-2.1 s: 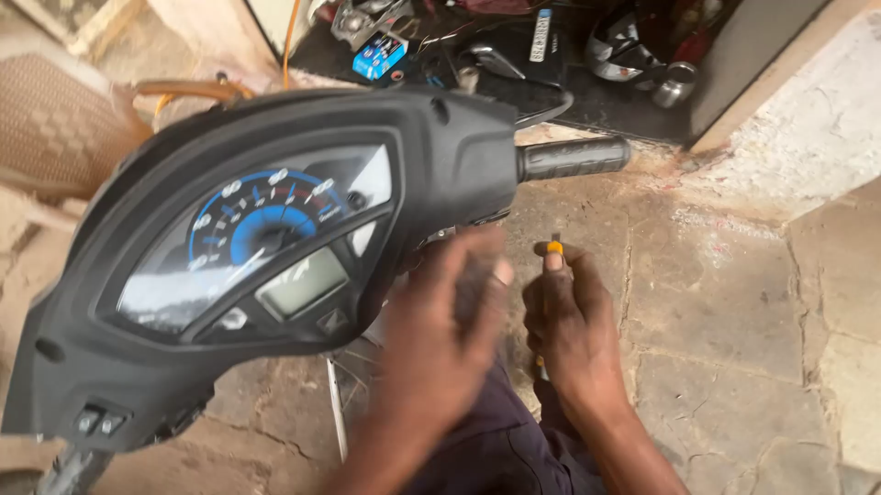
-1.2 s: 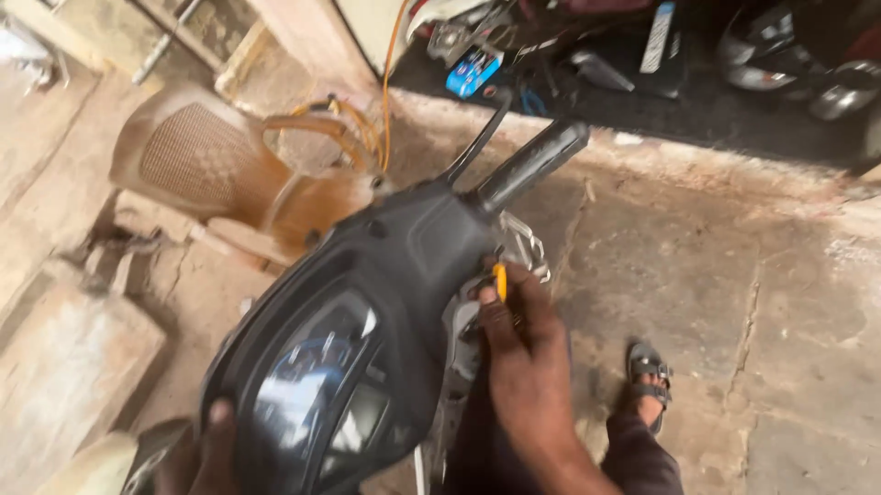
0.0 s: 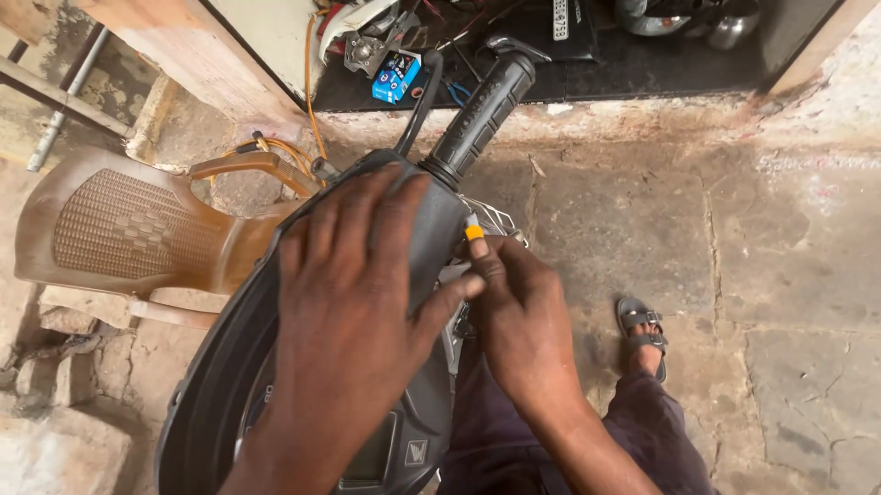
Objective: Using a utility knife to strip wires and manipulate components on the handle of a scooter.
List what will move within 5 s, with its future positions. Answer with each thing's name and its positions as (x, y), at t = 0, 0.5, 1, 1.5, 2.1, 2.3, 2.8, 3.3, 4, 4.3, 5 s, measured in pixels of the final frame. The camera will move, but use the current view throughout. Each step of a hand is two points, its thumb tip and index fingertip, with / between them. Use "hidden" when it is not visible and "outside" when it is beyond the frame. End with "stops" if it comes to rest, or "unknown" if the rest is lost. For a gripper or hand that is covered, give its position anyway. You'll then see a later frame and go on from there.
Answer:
yellow utility knife: (476, 242) (485, 233) (475, 239) (482, 251) (471, 239) (470, 238) (472, 237) (473, 236) (473, 234) (470, 229) (491, 225)
scooter handlebar with speedometer: (351, 371) (354, 370) (346, 367) (341, 374) (340, 373) (340, 373) (343, 373) (342, 372) (343, 372) (343, 368) (372, 335)
left hand: (469, 282)/(409, 178) (456, 294)/(422, 180) (456, 291)/(418, 177) (448, 286)/(413, 182) (458, 319)/(411, 178) (459, 317)/(411, 177) (459, 309)/(411, 169) (460, 308)/(410, 170) (458, 306)/(407, 164) (452, 305)/(397, 156) (322, 245)/(315, 228)
right hand: (478, 245)/(457, 260) (486, 244)/(466, 264) (481, 248)/(452, 261) (492, 259)/(459, 255) (472, 246)/(449, 263) (470, 246)/(451, 263) (471, 246)/(452, 260) (470, 244)/(454, 261) (471, 244)/(455, 259) (466, 237)/(463, 252) (475, 243)/(493, 253)

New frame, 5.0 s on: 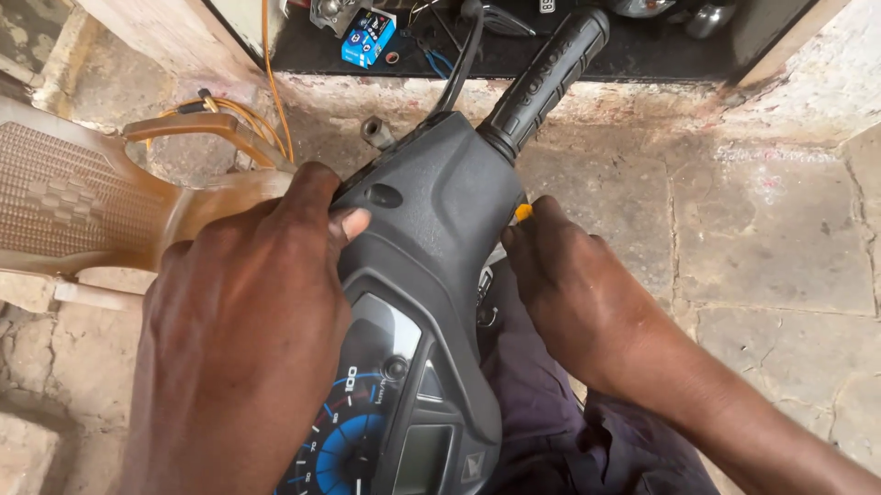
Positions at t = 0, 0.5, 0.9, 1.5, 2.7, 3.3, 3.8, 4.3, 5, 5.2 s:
scooter handlebar with speedometer: (385, 351) (388, 349) (392, 346) (395, 343) (394, 342) (399, 343) (399, 345) (406, 345) (377, 356) (377, 356)
left hand: (327, 242)/(314, 220) (325, 247)/(318, 198) (309, 253)/(318, 182) (319, 240)/(320, 178) (338, 225)/(329, 164) (325, 239)/(331, 167) (328, 239)/(331, 179) (341, 237)/(334, 178) (495, 263)/(539, 215) (519, 249)/(564, 207)
right hand: (506, 237)/(521, 247) (499, 243)/(517, 252) (499, 241)/(516, 246) (501, 240)/(514, 256) (502, 252)/(514, 265) (513, 254)/(516, 260) (512, 261)/(529, 242) (513, 258)/(526, 262) (517, 247)/(517, 245) (533, 250)/(524, 211)

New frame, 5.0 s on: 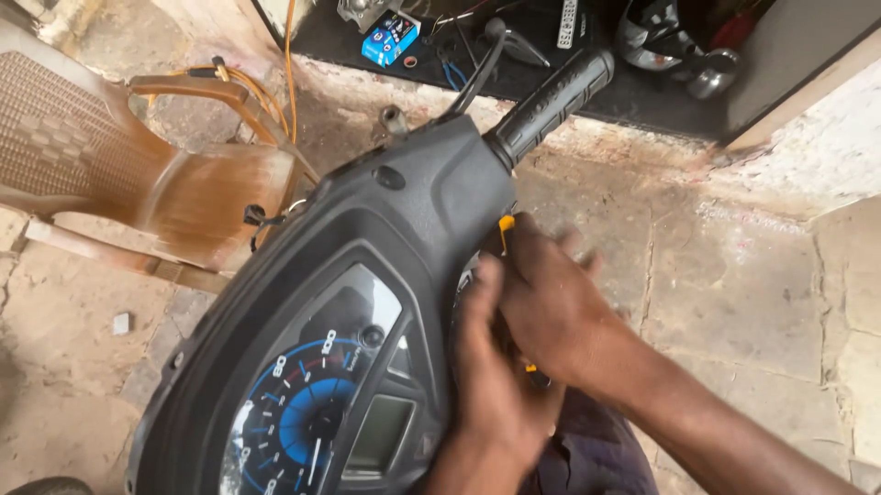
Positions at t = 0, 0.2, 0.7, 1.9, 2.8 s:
left hand: (488, 269)/(534, 234) (511, 262)/(558, 230) (523, 266)/(567, 242) (518, 270)/(564, 248) (525, 273)/(564, 243)
right hand: (508, 261)/(508, 260) (523, 266)/(520, 229) (517, 275)/(506, 264) (496, 283)/(517, 275) (498, 284)/(525, 269)

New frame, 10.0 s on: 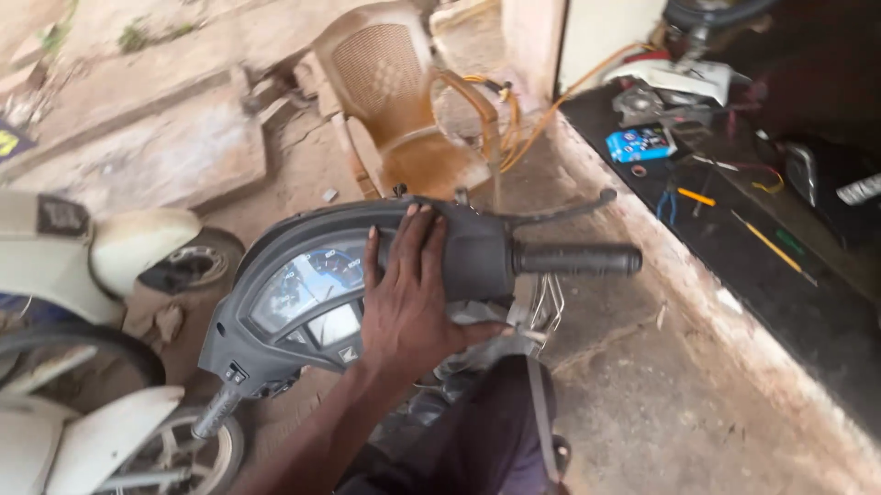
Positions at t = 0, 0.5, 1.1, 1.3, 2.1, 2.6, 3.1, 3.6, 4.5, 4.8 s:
scooter handlebar with speedometer: (351, 286) (328, 255) (323, 244) (318, 234) (323, 225) (323, 231) (348, 221) (370, 212) (319, 213) (319, 213)
long green-handled screwdriver: hidden (501, 355) (487, 346) (495, 340) (525, 392) (468, 394) (461, 375) (458, 380) (467, 338) (477, 328)
left hand: (504, 334)/(437, 219) (485, 246)/(416, 156) (472, 245)/(410, 151) (436, 197)/(386, 123) (423, 128)/(385, 120) (424, 129)/(380, 106) unknown

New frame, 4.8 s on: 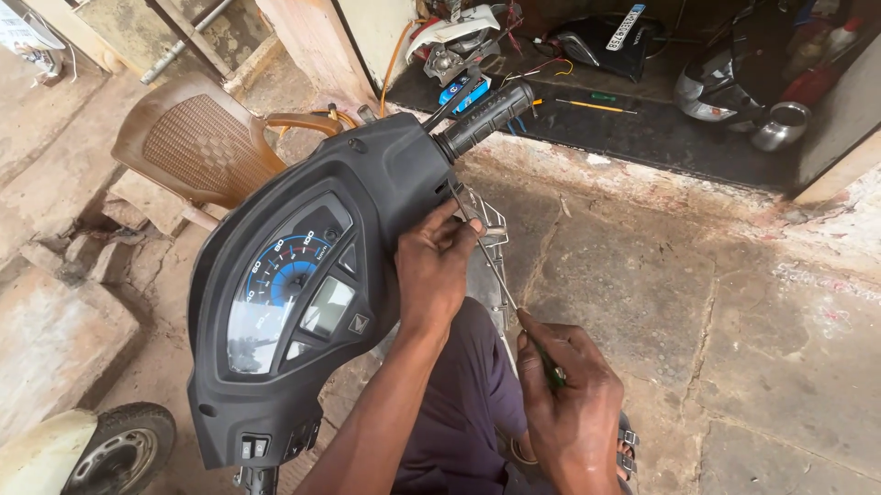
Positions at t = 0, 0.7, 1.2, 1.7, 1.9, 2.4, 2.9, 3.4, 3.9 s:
long green-handled screwdriver: (511, 300) (575, 154) (491, 299) (465, 291) (459, 304) (469, 311) (456, 298) (471, 288) (492, 297)
left hand: (476, 225)/(459, 202) (486, 173)/(493, 177) (447, 215)/(469, 230) (431, 208)/(449, 221) (441, 214)/(463, 239) (439, 218)/(469, 233) (443, 210)/(469, 229) (459, 217)/(483, 229) (457, 215)/(476, 204)
right hand: (525, 346)/(525, 315) (615, 156)/(610, 148) (506, 344)/(506, 305) (482, 345)/(477, 313) (463, 360)/(487, 324) (480, 363)/(485, 321) (462, 354)/(468, 325) (484, 339)/(485, 316) (507, 351)/(510, 307)

